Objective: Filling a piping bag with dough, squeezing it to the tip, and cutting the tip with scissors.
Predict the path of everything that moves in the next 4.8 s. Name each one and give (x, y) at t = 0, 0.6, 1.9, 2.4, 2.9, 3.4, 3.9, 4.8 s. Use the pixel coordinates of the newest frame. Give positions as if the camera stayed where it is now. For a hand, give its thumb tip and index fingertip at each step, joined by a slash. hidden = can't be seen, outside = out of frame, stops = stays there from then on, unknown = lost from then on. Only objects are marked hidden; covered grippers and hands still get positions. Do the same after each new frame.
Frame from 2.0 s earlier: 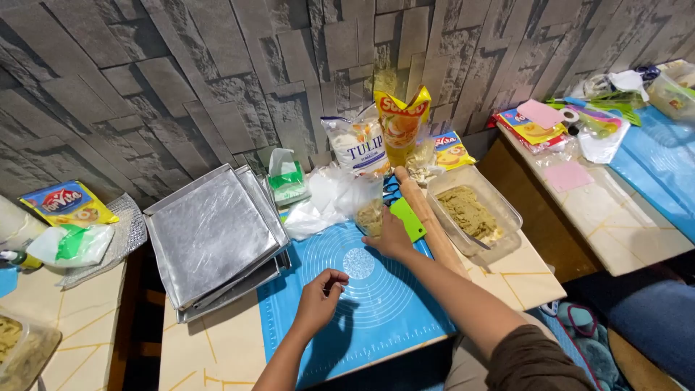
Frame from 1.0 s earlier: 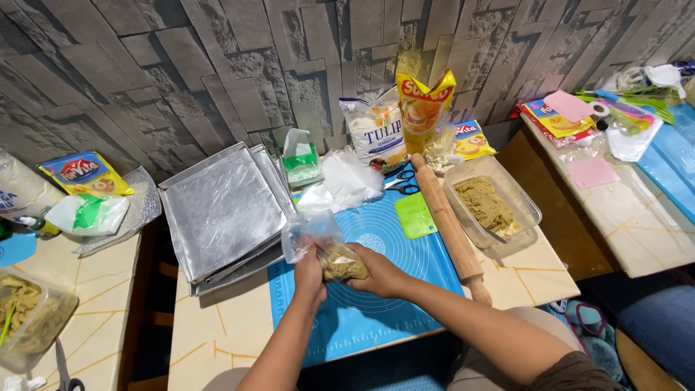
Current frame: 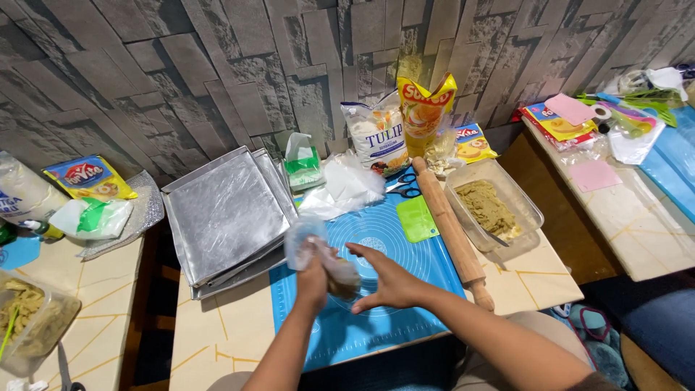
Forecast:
clear piping bag filled with dough: (337, 269) (368, 269) (393, 262) (406, 247) (390, 262) (386, 269) (388, 272) (384, 287)
left hand: (316, 248)/(320, 243) (398, 295)/(368, 237) (410, 287)/(388, 253) (399, 280)/(395, 271) (405, 288)/(389, 246) (400, 285)/(381, 253) (367, 263)/(387, 276) (380, 263)/(385, 266)
right hand: (352, 316)/(348, 243) (361, 255)/(364, 265) (400, 213)/(407, 220) (425, 191)/(432, 200) (398, 210)/(410, 221) (389, 219)/(403, 235) (390, 220)/(406, 233) (381, 222)/(389, 244)

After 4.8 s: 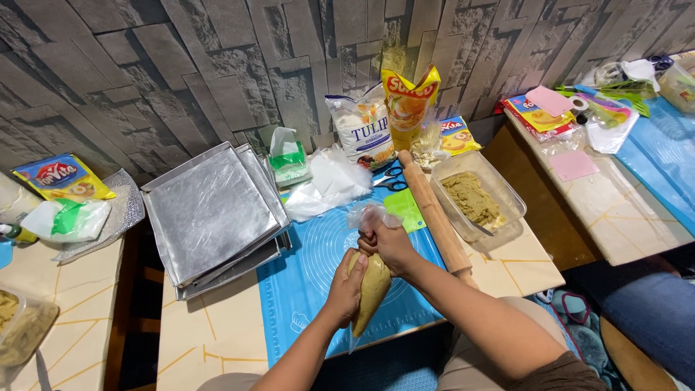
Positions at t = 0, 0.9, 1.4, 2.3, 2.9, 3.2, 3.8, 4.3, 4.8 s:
clear piping bag filled with dough: (370, 279) (381, 258) (376, 264) (373, 269) (361, 273) (359, 272) (357, 271) (369, 273) (380, 274)
left hand: (366, 255)/(371, 258) (399, 279)/(372, 244) (359, 264)/(374, 269) (390, 277)/(375, 260) (361, 260)/(371, 257) (363, 263)/(365, 252) (362, 265)/(369, 257) (362, 262)/(375, 256) (375, 256)/(380, 273)
right hand: (367, 215)/(375, 237) (385, 199)/(393, 215) (380, 206)/(385, 228) (370, 216)/(376, 236) (348, 245)/(335, 244) (353, 250)/(346, 264) (357, 255)/(342, 265) (357, 245)/(362, 254) (373, 230)/(375, 229)

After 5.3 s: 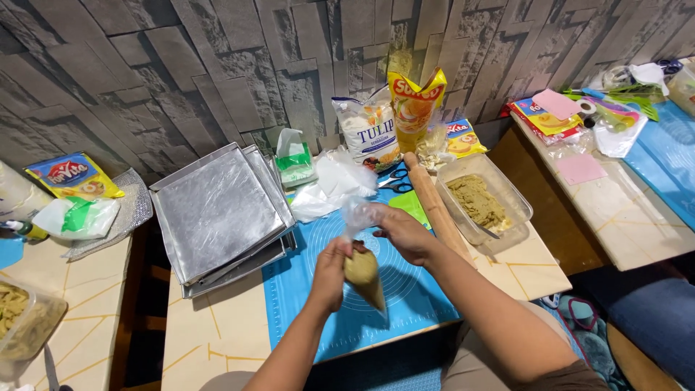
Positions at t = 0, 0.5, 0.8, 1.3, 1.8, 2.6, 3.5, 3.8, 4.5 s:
clear piping bag filled with dough: (362, 269) (330, 258) (330, 258) (337, 263) (331, 264) (324, 262) (333, 266) (334, 270) (329, 266)
left hand: (342, 237)/(351, 255) (297, 231)/(310, 243) (298, 233)/(309, 244) (304, 234)/(318, 244) (291, 233)/(306, 243) (275, 231)/(289, 239) (297, 231)/(311, 243) (293, 230)/(305, 244) (281, 228)/(296, 241)
right hand: (369, 214)/(356, 206) (319, 285)/(327, 261) (311, 284)/(324, 257) (322, 276)/(327, 260) (325, 291)/(328, 283) (334, 298)/(337, 283) (328, 295)/(329, 253) (332, 307)/(329, 266) (334, 299)/(336, 270)

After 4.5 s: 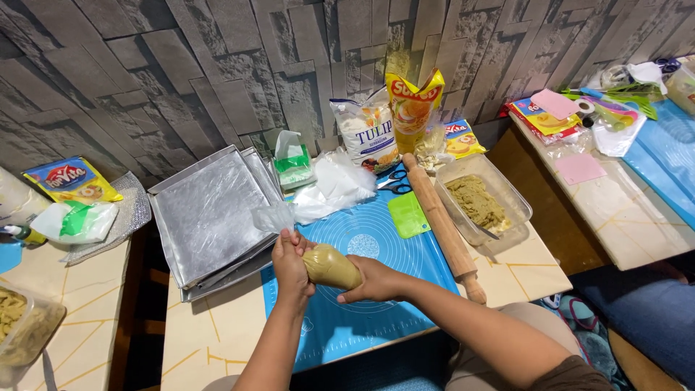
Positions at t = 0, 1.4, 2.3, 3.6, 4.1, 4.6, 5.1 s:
clear piping bag filled with dough: (329, 267) (374, 273) (375, 276) (316, 253) stops
left hand: (280, 230)/(296, 243) (362, 264)/(375, 269) (367, 253)/(374, 269) (277, 235)/(284, 240) (279, 233)/(287, 238) (282, 239)/(289, 244) (283, 237)/(289, 241)
right hand: (334, 301)/(336, 271) (369, 228)/(369, 250) (366, 213)/(360, 238) (346, 265)/(346, 274) (345, 264)/(347, 270) (334, 282)/(344, 265) (332, 275)/(342, 267)

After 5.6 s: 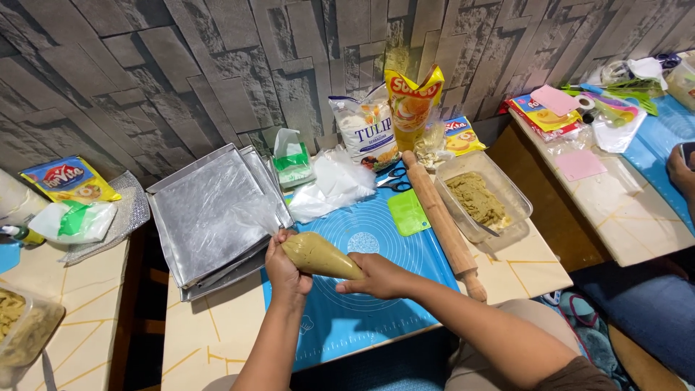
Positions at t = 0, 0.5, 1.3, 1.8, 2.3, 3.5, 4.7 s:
clear piping bag filled with dough: (317, 255) (316, 249) (304, 245) (321, 255) (325, 260) (322, 261) (331, 263)
left hand: (282, 236)/(283, 241) (273, 235)/(280, 238) (263, 232)/(268, 236) (255, 231)/(286, 244) (267, 233)/(294, 250) (263, 234)/(283, 248) (289, 234)/(307, 245)
right hand: (337, 289)/(346, 275) (352, 266)/(352, 273) (367, 236)/(368, 249) (346, 287)/(345, 242) (330, 295)/(334, 257) (352, 293)/(345, 256) (341, 261)/(352, 272)

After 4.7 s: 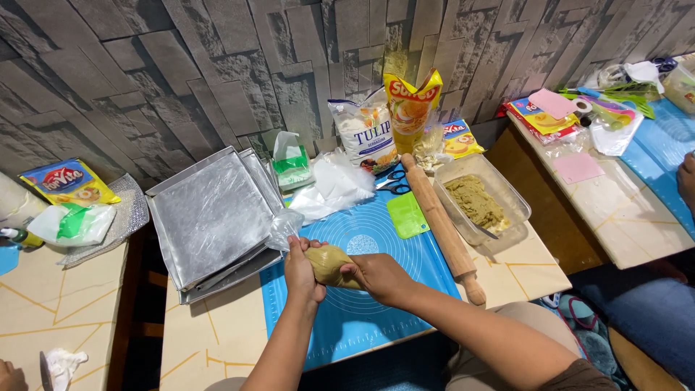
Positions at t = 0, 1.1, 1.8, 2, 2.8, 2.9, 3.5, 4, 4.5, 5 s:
right hand: (340, 264)/(351, 275) (338, 270)/(339, 267) (339, 270)/(343, 268) (340, 264)/(347, 276) (336, 255)/(339, 277) (340, 256)/(343, 272) (347, 245)/(345, 277) (334, 280)/(347, 278) (344, 258)/(357, 284) (326, 285)/(333, 253)

